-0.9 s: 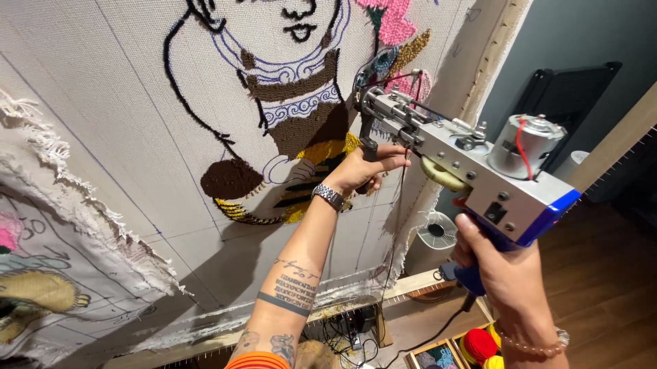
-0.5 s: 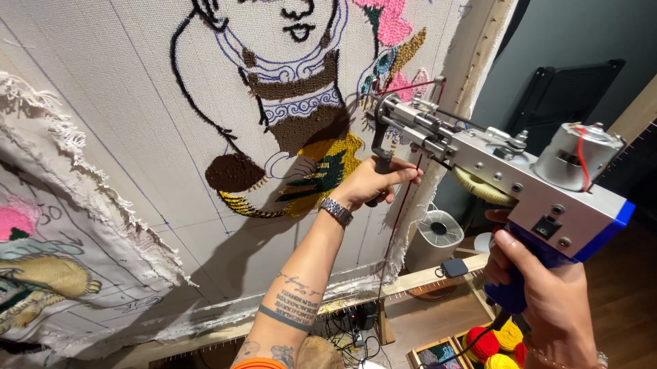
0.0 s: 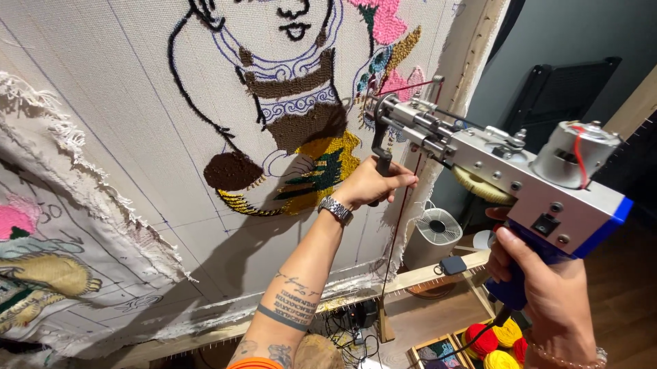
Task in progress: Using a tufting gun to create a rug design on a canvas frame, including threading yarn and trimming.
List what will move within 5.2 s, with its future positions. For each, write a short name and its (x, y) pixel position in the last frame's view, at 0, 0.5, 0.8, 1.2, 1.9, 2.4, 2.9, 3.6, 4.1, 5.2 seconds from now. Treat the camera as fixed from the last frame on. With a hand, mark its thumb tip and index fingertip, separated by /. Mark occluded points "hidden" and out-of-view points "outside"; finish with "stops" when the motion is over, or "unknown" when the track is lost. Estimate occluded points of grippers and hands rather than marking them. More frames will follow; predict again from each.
silver and blue tufting gun: (503, 179) (486, 170) (478, 165) (454, 156) (440, 155) (445, 148) (479, 167) (540, 174) (497, 169) (448, 154)
left hand: (415, 177)/(414, 181) (402, 181)/(403, 184) (406, 177)/(403, 177) (399, 160)/(395, 161) (388, 151)/(384, 154) (387, 143)/(390, 138) (404, 165)/(409, 164) (438, 173)/(438, 173) (415, 185)/(408, 187) (403, 152)/(401, 146)
right hand: (500, 229)/(492, 214) (485, 220)/(488, 215) (478, 213)/(481, 204) (447, 199)/(451, 198) (425, 194)/(436, 193) (430, 187)/(437, 190) (476, 216)/(483, 209) (533, 227)/(520, 212) (501, 222)/(492, 208) (439, 191)/(442, 207)

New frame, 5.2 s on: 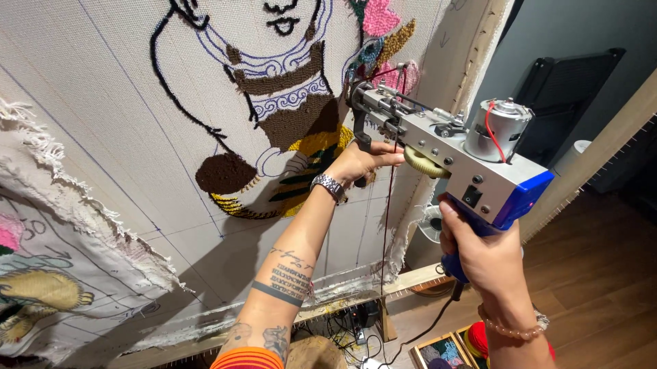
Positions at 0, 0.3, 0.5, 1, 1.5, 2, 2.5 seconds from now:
silver and blue tufting gun: (452, 161) (446, 155) (448, 157) (498, 177) (562, 186) (445, 186) (347, 179)
left hand: (403, 158)/(400, 150) (399, 152)/(396, 143) (396, 151)/(396, 141) (410, 176)/(417, 175) (443, 180)/(445, 177) (350, 198)/(366, 186) (280, 200)/(296, 196)
right hand: (444, 204)/(448, 221) (437, 199)/(439, 211) (437, 199)/(438, 206) (498, 232)/(494, 222) (554, 250)/(541, 227) (556, 240)/(491, 205) (475, 161)/(409, 144)

